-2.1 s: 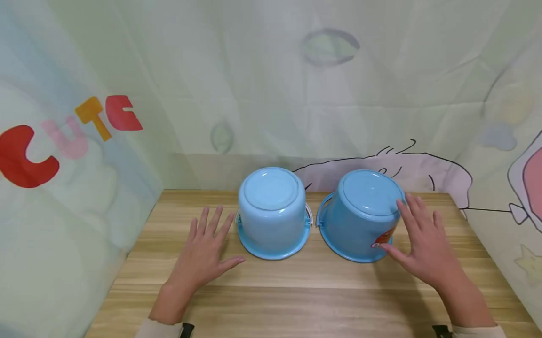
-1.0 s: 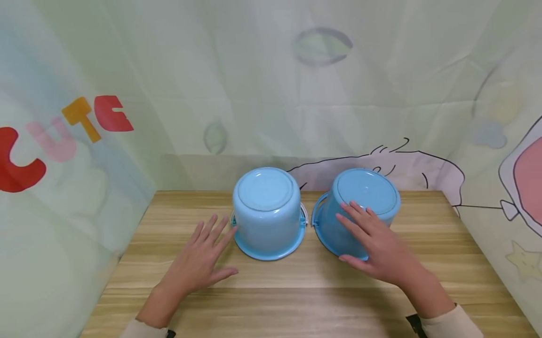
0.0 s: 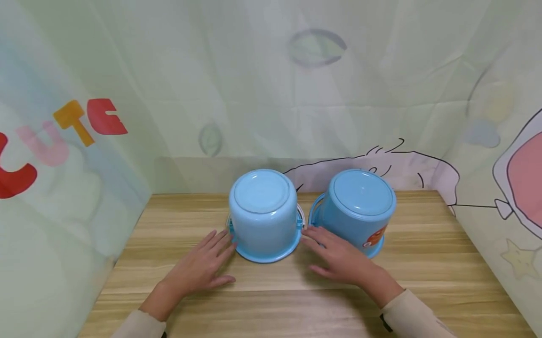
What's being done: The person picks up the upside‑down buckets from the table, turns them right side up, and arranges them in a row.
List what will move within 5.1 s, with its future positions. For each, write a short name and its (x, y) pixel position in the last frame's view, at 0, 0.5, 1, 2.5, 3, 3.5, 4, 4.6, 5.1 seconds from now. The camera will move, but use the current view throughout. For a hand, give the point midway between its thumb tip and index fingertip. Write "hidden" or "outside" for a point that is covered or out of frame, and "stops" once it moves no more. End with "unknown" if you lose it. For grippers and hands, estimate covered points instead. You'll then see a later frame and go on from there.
left hand: (226, 259) (226, 257) (229, 253) (229, 253) (230, 253) (230, 252) (227, 244) stops
right hand: (294, 251) (288, 250) (285, 248) (283, 246) (282, 244) (284, 247) (287, 249) (294, 246) (296, 243)

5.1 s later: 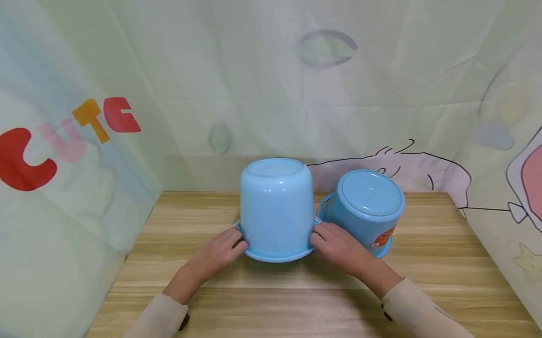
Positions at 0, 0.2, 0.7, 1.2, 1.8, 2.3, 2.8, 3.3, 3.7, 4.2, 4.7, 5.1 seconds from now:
light blue bucket with white handle: (277, 211) (278, 208) (281, 198) (285, 198) (285, 206) (287, 212) (287, 218) (286, 221) (285, 222) stops
left hand: (232, 242) (231, 239) (232, 230) (235, 222) (237, 216) (238, 209) (238, 200) (238, 191) (239, 187) (238, 188) (236, 189) (236, 196)
right hand: (303, 241) (305, 237) (311, 235) (315, 232) (317, 222) (317, 212) (315, 204) (312, 195) (309, 191) (304, 189) (303, 188) (304, 194)

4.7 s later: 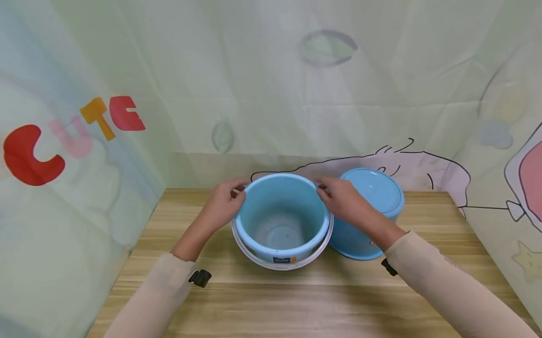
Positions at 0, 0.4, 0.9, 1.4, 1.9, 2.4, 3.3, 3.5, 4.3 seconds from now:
light blue bucket with white handle: (282, 221) (282, 220) (283, 221) (283, 215) (282, 207) (280, 200) stops
left hand: (238, 187) (238, 193) (243, 205) (243, 201) (242, 191) (241, 185) (247, 184) (253, 191) (289, 226)
right hand: (303, 186) (305, 192) (305, 207) (304, 200) (302, 190) unknown

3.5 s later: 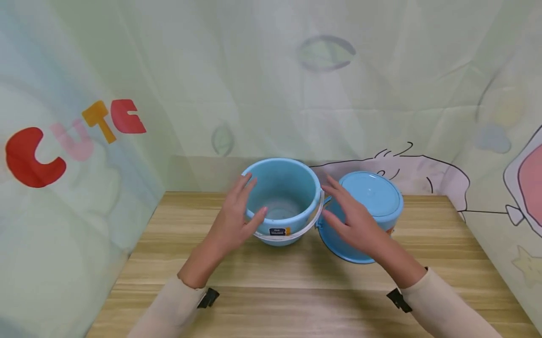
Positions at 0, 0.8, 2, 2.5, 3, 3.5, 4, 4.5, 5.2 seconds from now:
left hand: (252, 193) (287, 228) (327, 270) (322, 262) (318, 259) (318, 256) (320, 253) (321, 248) (322, 244)
right hand: (310, 199) (359, 231) (377, 256) (376, 257) (375, 258) (371, 258) stops

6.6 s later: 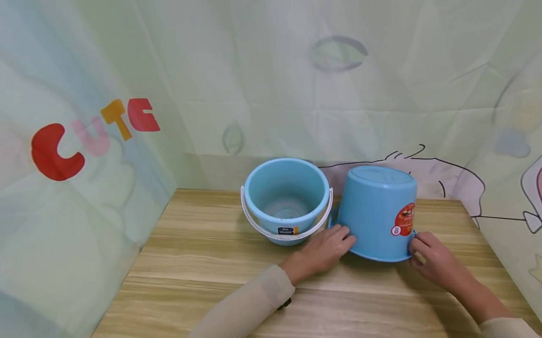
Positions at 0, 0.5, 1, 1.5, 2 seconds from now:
blue bucket with blue handle and red sticker: (377, 214) (379, 210) (381, 204) (383, 204) (389, 215)
left hand: (338, 241) (339, 235) (338, 228) (340, 218) (345, 207)
right hand: (397, 253) (404, 247) (410, 243) (416, 234) (423, 217)

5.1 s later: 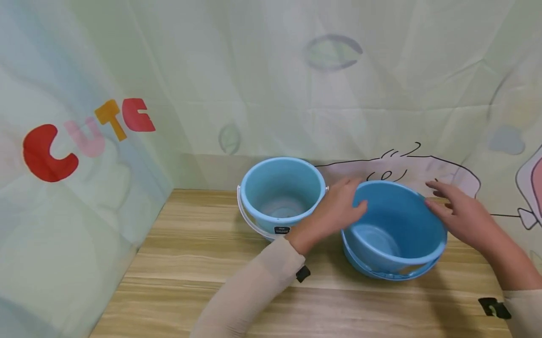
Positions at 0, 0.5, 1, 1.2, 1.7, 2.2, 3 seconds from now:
blue bucket with blue handle and red sticker: (393, 230) (393, 230) (392, 230) (392, 229) (390, 221) (387, 214) (385, 207)
left hand: (353, 191) (345, 204) (344, 212) (344, 211) (344, 204) (342, 196) (339, 189)
right hand: (411, 193) (424, 208) (423, 215) (423, 215) (420, 208) (415, 200) (413, 193)

